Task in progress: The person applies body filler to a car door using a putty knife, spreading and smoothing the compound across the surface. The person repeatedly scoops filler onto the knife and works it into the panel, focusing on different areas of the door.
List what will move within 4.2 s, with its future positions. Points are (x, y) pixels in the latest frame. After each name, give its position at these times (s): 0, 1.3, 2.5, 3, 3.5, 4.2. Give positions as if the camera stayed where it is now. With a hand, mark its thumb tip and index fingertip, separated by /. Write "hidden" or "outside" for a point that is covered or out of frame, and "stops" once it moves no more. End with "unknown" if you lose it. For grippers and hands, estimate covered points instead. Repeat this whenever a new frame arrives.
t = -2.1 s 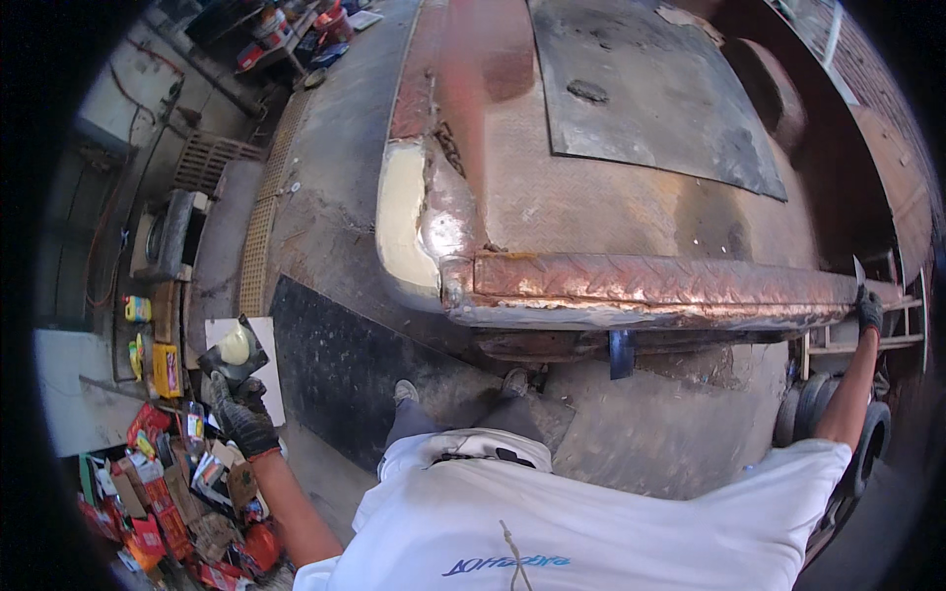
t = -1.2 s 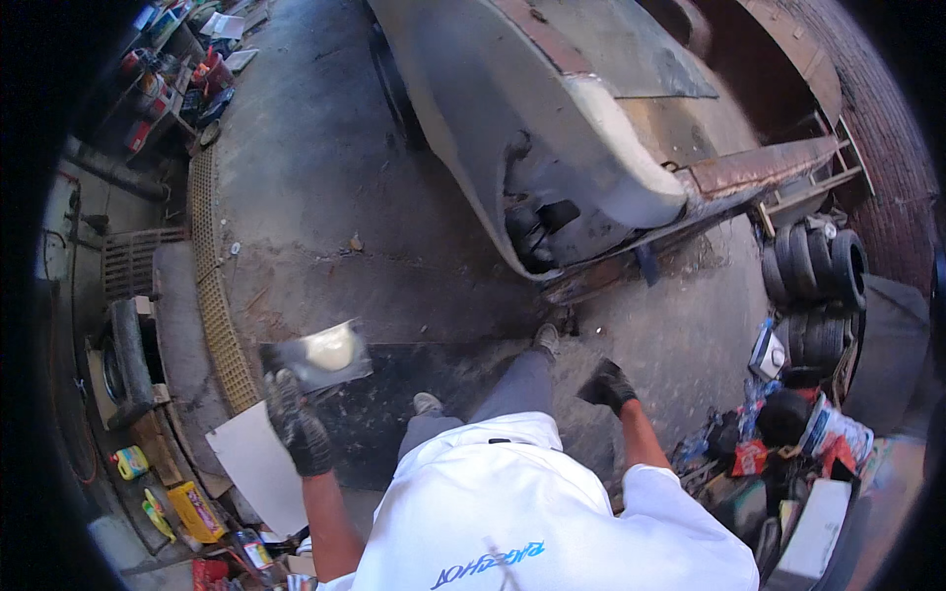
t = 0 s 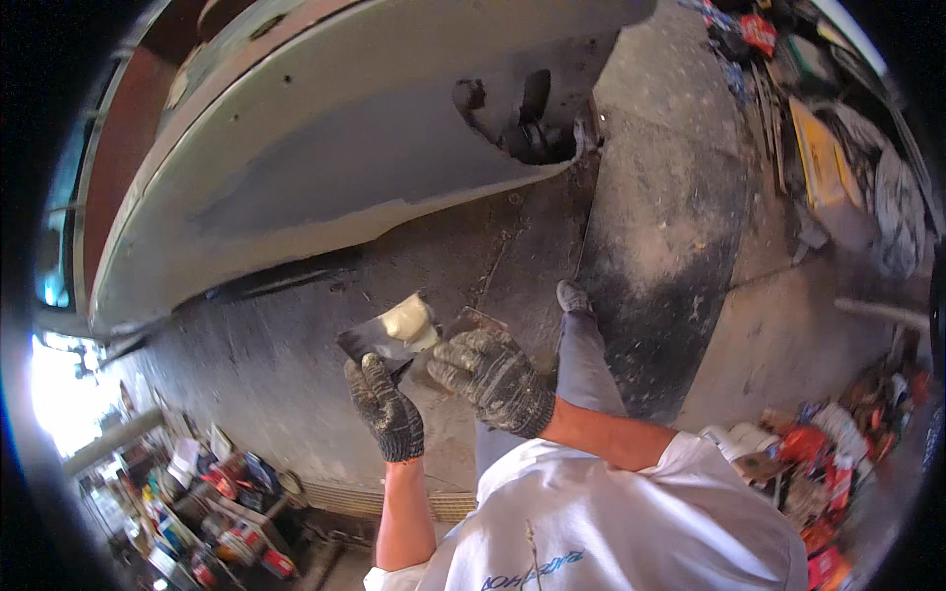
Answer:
metal palette blade with beige filler: (390, 332) (362, 320) (326, 391) (412, 351) (385, 329) (274, 362)
flat metal putty knife: (470, 331) (584, 124) (642, 255) (515, 373) (634, 205) (658, 160)
left hand: (367, 364)/(367, 347) (344, 340)/(333, 321) (306, 424)/(283, 401) (380, 408)/(374, 360) (368, 402)/(327, 373) (260, 412)/(241, 405)
right hand: (467, 388)/(436, 366) (569, 157)/(588, 135) (594, 270)/(663, 262) (498, 394)/(511, 392) (606, 242)/(610, 211) (646, 173)/(673, 150)

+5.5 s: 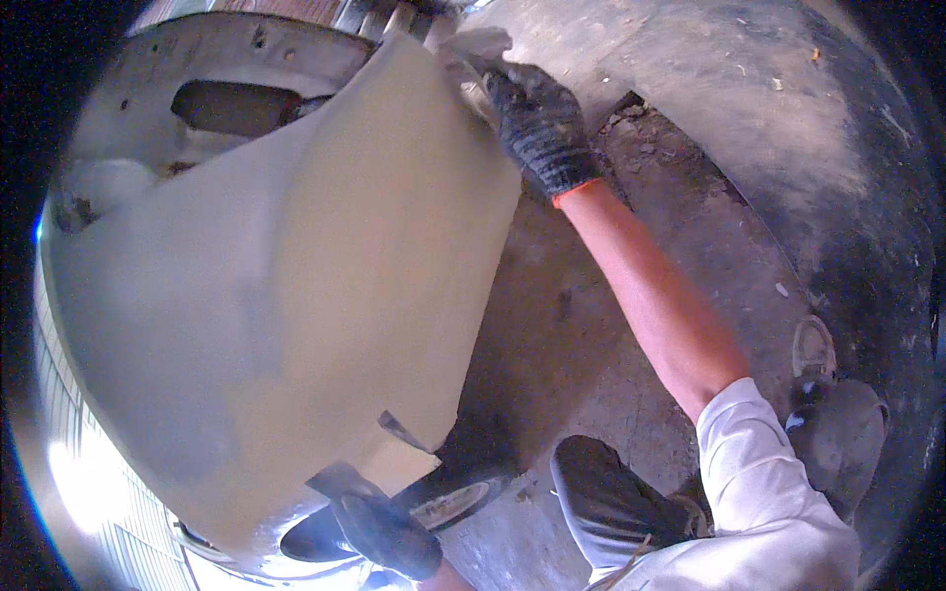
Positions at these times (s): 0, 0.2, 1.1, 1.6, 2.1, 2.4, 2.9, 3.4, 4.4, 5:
metal palette blade with beige filler: (375, 465) (366, 482) (426, 451) (368, 421) (371, 479) (371, 488) (381, 465) (394, 447) (401, 326) (375, 424)
flat metal putty knife: (476, 74) (463, 121) (412, 361) (475, 151) (392, 248) (390, 361) (491, 105) (458, 144) (481, 317) (479, 114)
left hand: (368, 503)/(338, 495) (367, 519)/(339, 515) (385, 465)/(382, 450) (381, 442)/(345, 431) (376, 502)/(344, 496) (374, 507)/(341, 503) (386, 484)/(346, 475) (386, 479)/(355, 463) (410, 383)/(400, 358) (380, 464)/(352, 460)
right hand: (491, 87)/(486, 78) (460, 145)/(449, 119) (446, 380)/(423, 361) (498, 176)/(491, 147) (411, 290)/(378, 247) (404, 396)/(366, 372) (496, 116)/(493, 98) (478, 183)/(466, 152) (520, 325)/(496, 301) (497, 131)/(495, 119)

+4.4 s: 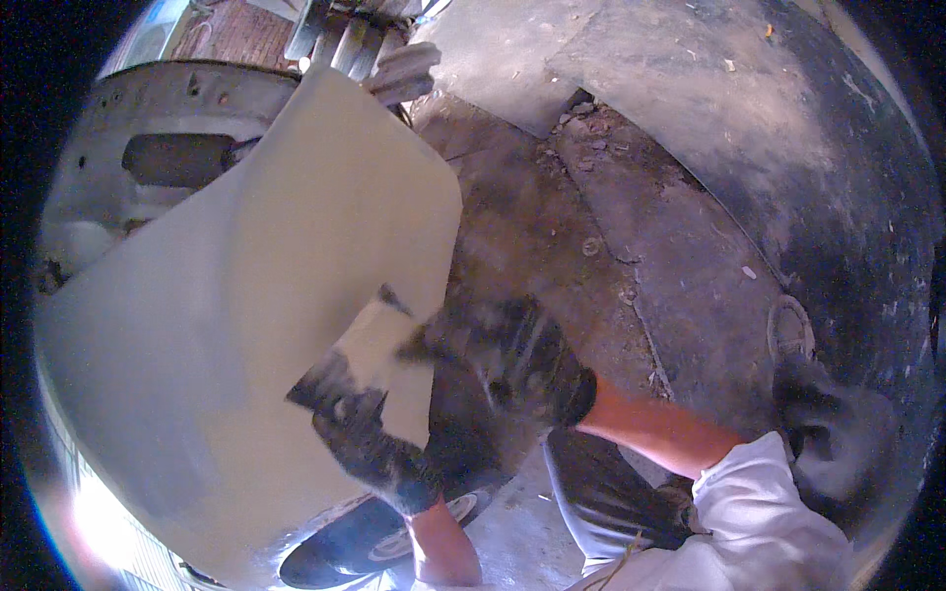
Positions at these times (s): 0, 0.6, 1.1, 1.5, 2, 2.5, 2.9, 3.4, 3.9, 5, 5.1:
metal palette blade with beige filler: (356, 356) (349, 454) (363, 487) (365, 495) (362, 486) (355, 505) (363, 521) (360, 518) (404, 502) (359, 411) (362, 416)
flat metal putty knife: (435, 340) (418, 126) (373, 230) (378, 330) (443, 149) (405, 169) (373, 328) (382, 400) (392, 415) (477, 251) (480, 209)
left hand: (372, 414)/(360, 388) (359, 493)/(330, 492) (357, 525)/(333, 516) (352, 526)/(342, 515) (354, 518)/(337, 513) (355, 543)/(330, 537) (363, 552)/(345, 549) (365, 547)/(346, 544) (391, 516)/(361, 513) (370, 459)/(338, 442) (367, 467)/(337, 447)
right hand: (477, 344)/(448, 322) (437, 142)/(435, 129) (385, 269)/(382, 219) (394, 364)/(364, 338) (458, 195)/(446, 163) (404, 192)/(393, 163) (392, 364)/(366, 334) (405, 431)/(373, 414) (431, 439)/(405, 423) (499, 308)/(472, 277) (500, 271)/(478, 238)

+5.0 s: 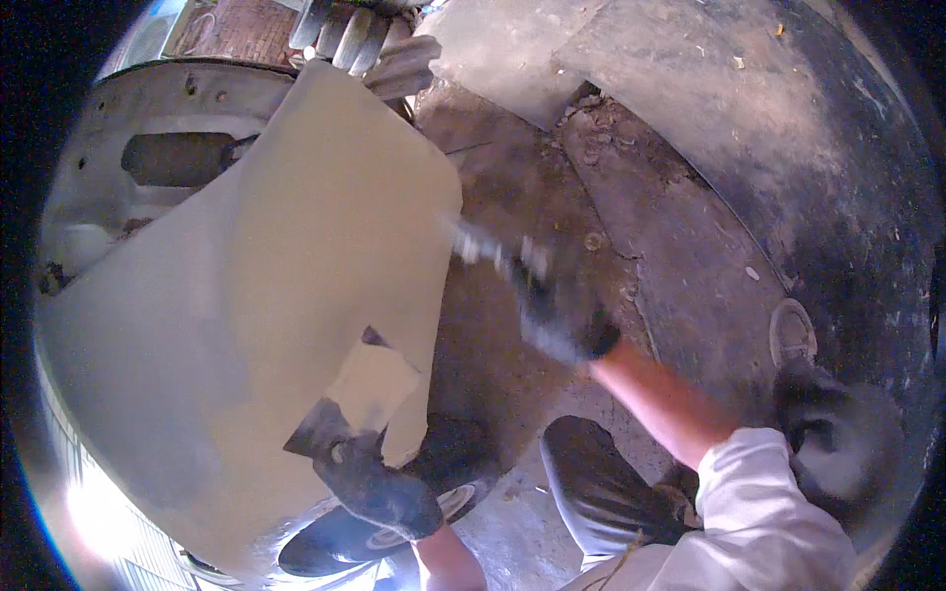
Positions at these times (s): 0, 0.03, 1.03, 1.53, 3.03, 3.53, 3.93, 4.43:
metal palette blade with beige filler: (355, 399) (358, 405) (361, 485) (371, 464) (384, 471) (381, 461) (390, 376) (370, 419)
flat metal putty knife: (476, 241) (480, 199) (420, 270) (412, 368) (407, 257) (406, 379) (425, 360) (453, 152)
left hand: (364, 448)/(334, 430) (361, 455)/(332, 435) (351, 516)/(333, 505) (361, 495)/(349, 486) (368, 503)/(348, 492) (367, 493)/(344, 480) (398, 420)/(374, 409) (356, 465)/(335, 446)
right hand: (497, 299)/(471, 267) (499, 261)/(477, 228) (430, 302)/(417, 266) (424, 391)/(407, 367) (412, 286)/(388, 247) (421, 392)/(386, 372) (452, 404)/(419, 374) (482, 177)/(459, 149)

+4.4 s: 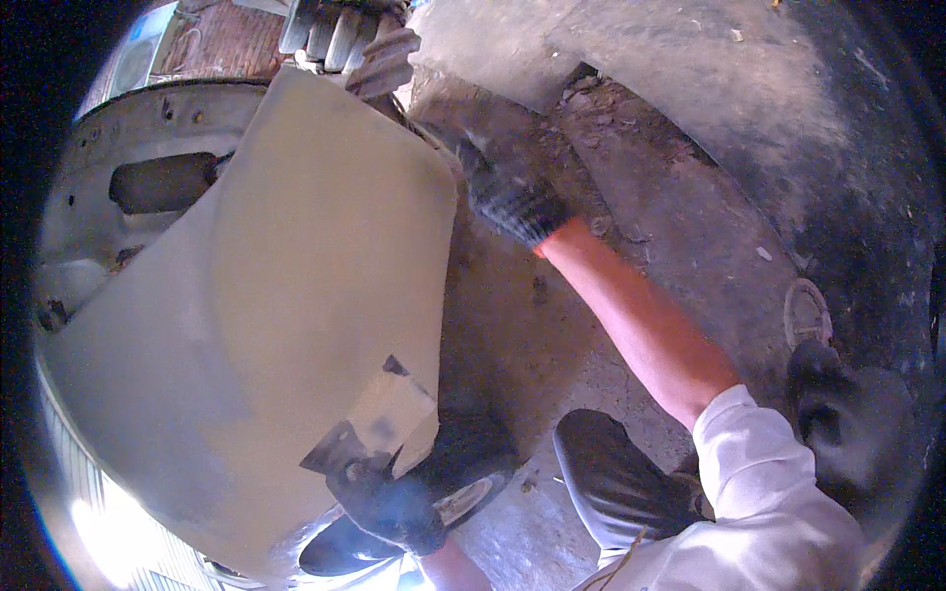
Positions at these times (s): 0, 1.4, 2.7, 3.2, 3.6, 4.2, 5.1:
metal palette blade with beige filler: (372, 421) (341, 507) (373, 514) (375, 523) (376, 522) (435, 490) (361, 513)
flat metal putty knife: (439, 145) (385, 399) (361, 292) (372, 378) (380, 414) (422, 409) (325, 181)
left hand: (360, 468)/(339, 450) (357, 516)/(324, 530) (349, 544)/(337, 544) (361, 550)/(349, 546) (361, 541)/(348, 540) (409, 505)/(401, 497) (378, 530)/(350, 531)
right hand: (471, 168)/(445, 141) (393, 424)/(358, 405) (392, 323)/(368, 293) (401, 408)/(364, 391) (405, 448)/(375, 428) (452, 436)/(435, 411) (358, 218)/(330, 187)

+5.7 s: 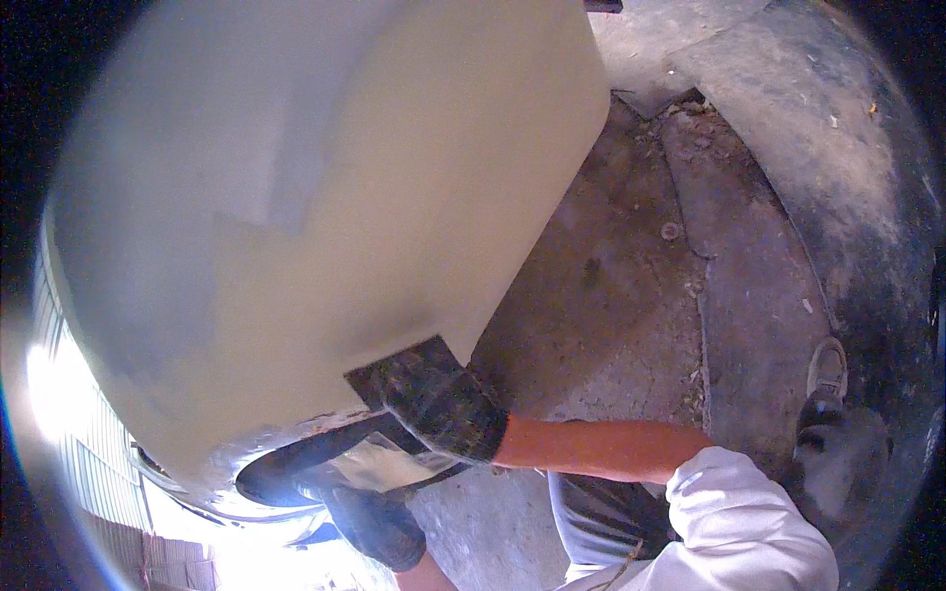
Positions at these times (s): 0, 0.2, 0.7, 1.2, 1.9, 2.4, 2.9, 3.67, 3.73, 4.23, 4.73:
metal palette blade with beige filler: (362, 467) (420, 457) (424, 388) (393, 420) (412, 455) (409, 460) (491, 393) (448, 434) (450, 431) (438, 439) (430, 430)
flat metal putty knife: (399, 372) (431, 377) (647, 149) (602, 58) (533, 230) (492, 309) (526, 344) (606, 101) (608, 117) (495, 255) (478, 322)
left hand: (376, 493)/(339, 483) (388, 464)/(369, 446) (441, 414)/(383, 388) (373, 437)/(342, 418) (397, 451)/(361, 436) (430, 464)/(385, 456) (451, 401)/(452, 386) (417, 459)/(389, 441) (425, 459)/(393, 441) (422, 460)/(397, 447) (414, 452)/(392, 440)
right hand: (403, 413)/(372, 374) (464, 412)/(441, 360) (686, 174)/(659, 143) (611, 83)/(600, 58) (530, 258)/(536, 222) (500, 323)/(488, 303) (570, 378)/(553, 358) (595, 126)/(599, 100) (594, 137)/(602, 104) (499, 294)/(492, 254) (509, 334)/(492, 303)

